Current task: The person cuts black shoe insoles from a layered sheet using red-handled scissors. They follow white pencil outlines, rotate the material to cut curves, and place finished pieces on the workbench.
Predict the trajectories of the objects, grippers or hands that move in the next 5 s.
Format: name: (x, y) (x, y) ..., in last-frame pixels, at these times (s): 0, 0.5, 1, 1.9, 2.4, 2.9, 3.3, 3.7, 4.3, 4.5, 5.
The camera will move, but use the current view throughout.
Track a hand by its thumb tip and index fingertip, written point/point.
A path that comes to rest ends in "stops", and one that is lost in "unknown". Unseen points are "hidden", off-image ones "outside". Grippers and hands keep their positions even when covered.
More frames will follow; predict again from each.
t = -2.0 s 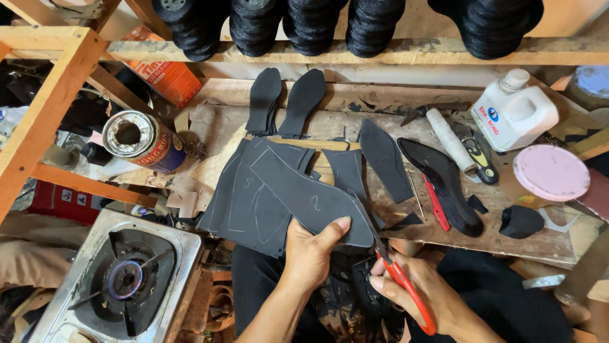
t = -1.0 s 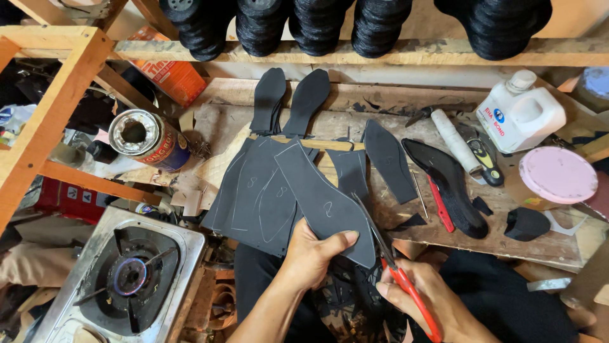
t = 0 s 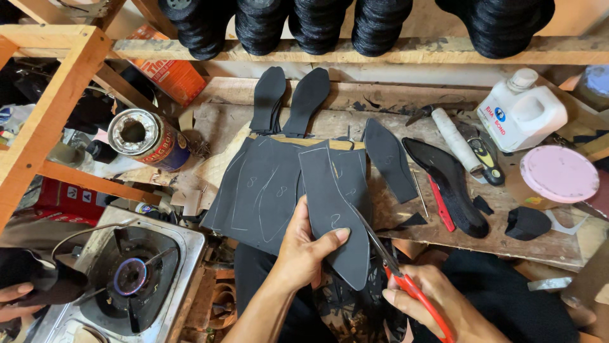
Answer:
red-handled scissors: (399, 274) (391, 267) (398, 274) (414, 305) (386, 251) (361, 201) (388, 238) (395, 246) (396, 247) (395, 249) (429, 224)
black insole piece marked 8: (332, 213) (345, 228) (347, 236) (360, 244) (369, 257) (374, 259) (333, 238) (317, 244) (313, 247) (312, 246) (316, 241)
left hand: (345, 233)/(332, 196) (347, 232)/(343, 194) (344, 224)/(341, 193) (342, 217)/(339, 193) (348, 222)/(345, 193) (357, 223)/(355, 197) (338, 192)/(348, 185) (350, 210)/(355, 216) (352, 216)/(353, 222) (350, 217)/(350, 222) (333, 212)/(334, 209)
right hand: (388, 296)/(395, 297) (385, 291)/(377, 281) (392, 296)/(396, 294) (387, 292)/(380, 291) (383, 266)/(369, 262) (374, 262)/(367, 262) (382, 260)/(386, 264) (393, 274)/(397, 263) (392, 272)/(405, 270) (392, 272)/(409, 273) (416, 238)/(445, 242)

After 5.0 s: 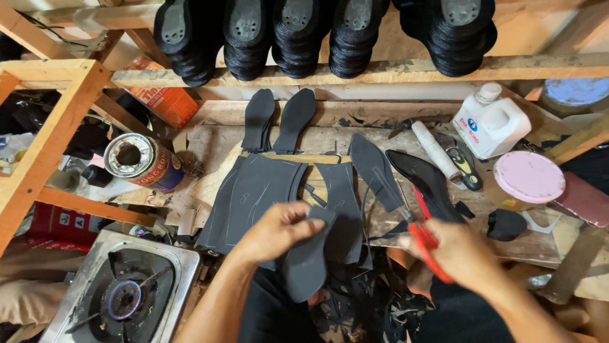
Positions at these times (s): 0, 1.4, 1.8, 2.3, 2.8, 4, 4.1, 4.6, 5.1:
red-handled scissors: (417, 232) (450, 186) stops
black insole piece marked 8: (308, 252) (372, 163) stops
black insole piece marked 8: (344, 208) (337, 163) (327, 138) (328, 133) (330, 155) (310, 255) (319, 282) (403, 261) (319, 236)
left hand: (321, 222)/(322, 219) (372, 206)/(363, 200) (358, 187)/(350, 186) (361, 186)/(351, 186) (350, 174)/(343, 171) (294, 299)/(301, 318) (288, 329)/(293, 337) outside/(377, 341) (326, 264)/(320, 238)
right hand: (402, 243)/(429, 246) (356, 271)/(354, 265) (353, 188)/(353, 182) (349, 181)/(348, 175) (332, 265)/(326, 258) (362, 200)/(365, 185) (366, 198)/(362, 188) (445, 224)/(438, 201) (451, 210)/(460, 203)

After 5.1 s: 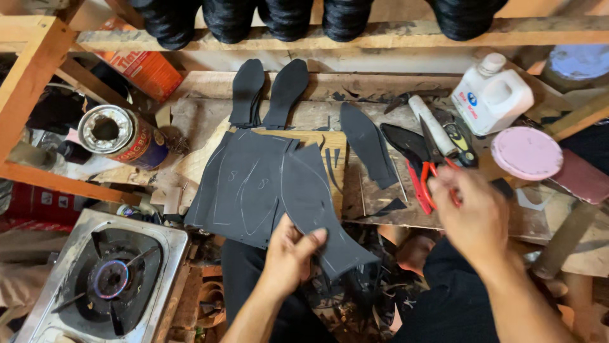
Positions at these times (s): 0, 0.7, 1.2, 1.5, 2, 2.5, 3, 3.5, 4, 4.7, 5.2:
red-handled scissors: (437, 165) (447, 168) (383, 273) (373, 263) (376, 245) (383, 258) (386, 265) (394, 278) (389, 272) (395, 273) (399, 280)
black insole piece marked 8: (314, 205) (306, 188) (292, 166) (303, 166) (304, 154) (310, 171) (316, 178) (316, 180) (324, 194) (335, 200) (334, 202)
left hand: (321, 234)/(316, 211) (316, 223)/(305, 184) (306, 206)/(297, 168) (318, 208)/(309, 168) (320, 197)/(310, 157) (325, 211)/(316, 173) (329, 219)/(319, 179) (333, 223)/(320, 180) (343, 240)/(331, 199) (345, 234)/(340, 203) (348, 233)/(340, 205)
right hand: (436, 184)/(445, 177) (450, 185)/(451, 171) (378, 300)/(373, 284) (365, 286)/(366, 273) (368, 274)/(367, 266) (374, 287)/(378, 290) (376, 293)/(383, 296) (382, 296)/(397, 305) (376, 295)/(384, 301) (380, 292)/(383, 295) (377, 292)/(388, 297)

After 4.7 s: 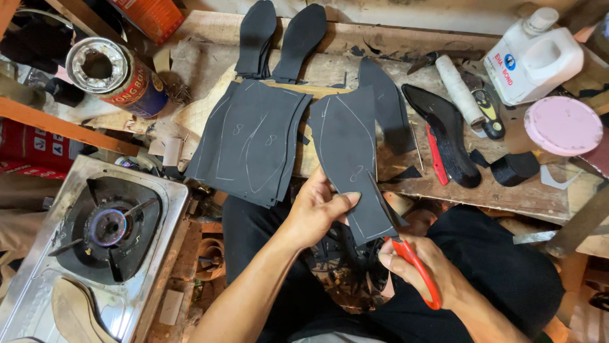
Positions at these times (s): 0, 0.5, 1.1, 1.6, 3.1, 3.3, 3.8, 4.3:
red-handled scissors: (397, 242) (398, 248) (390, 254) (394, 262) (384, 233) (387, 236) (385, 232) (389, 238)
black insole piece marked 8: (349, 160) (348, 162) (345, 173) (345, 181) (348, 204) (347, 207) (349, 216) (344, 223)
left hand: (357, 197)/(354, 163) (360, 195)/(354, 166) (347, 184)/(343, 162) (353, 195)/(345, 171) (345, 195)/(341, 158) (342, 194)/(340, 163) (345, 186)/(342, 160) (344, 190)/(345, 161)
right hand: (386, 258)/(389, 261) (382, 258)/(393, 263) (374, 262)/(384, 272) (366, 251)/(372, 257) (370, 250)/(371, 252) (378, 255)/(378, 262) (371, 250)/(373, 252) (375, 253)/(378, 264)

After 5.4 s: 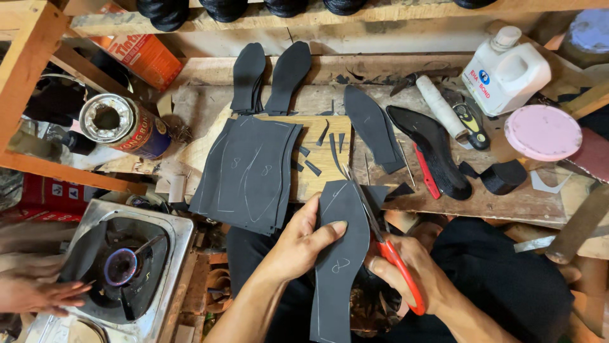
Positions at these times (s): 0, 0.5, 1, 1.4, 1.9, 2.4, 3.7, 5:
red-handled scissors: (383, 244) (383, 241) (386, 244) (396, 251) (408, 248) (378, 231) (382, 251) (383, 257)
black insole piece marked 8: (340, 257) (340, 263) (334, 266) (318, 268) (300, 236) (297, 199) (292, 201) (296, 185)
left hand: (342, 226)/(348, 199) (346, 235)/(355, 202) (343, 239)/(355, 206) (334, 247)/(353, 220) (310, 207)/(328, 199) (342, 196)/(337, 185) (336, 208)/(333, 195) (334, 204)/(326, 191)
right hand: (370, 259)/(362, 254) (377, 262)/(358, 242) (375, 261)/(364, 254) (389, 275)/(394, 272) (402, 274)/(409, 279) (366, 251)/(362, 254) (374, 268)/(373, 268) (373, 273)/(377, 277)

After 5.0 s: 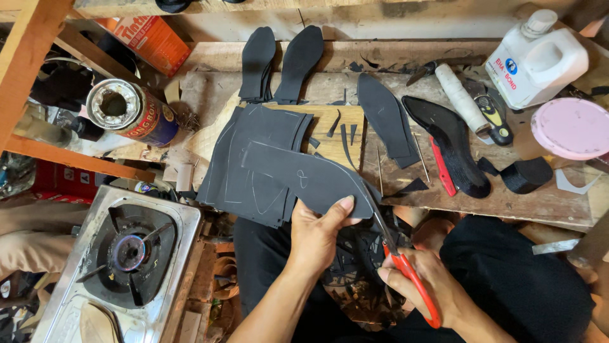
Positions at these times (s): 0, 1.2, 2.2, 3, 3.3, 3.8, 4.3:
black insole piece marked 8: (307, 179) (320, 187) (336, 193) (339, 200) (341, 202) (345, 217) (342, 225)
left hand: (346, 200)/(339, 186) (357, 223)/(355, 213) (354, 223)/(339, 185) (355, 234)/(345, 195) (351, 229)/(343, 190) (350, 218)/(340, 182) (338, 205)/(330, 177)
right hand: (385, 271)/(389, 276) (379, 271)/(379, 270) (379, 265)/(378, 268) (386, 269)/(385, 272) (389, 274)/(397, 284) (383, 266)/(380, 268) (384, 272)/(390, 283)

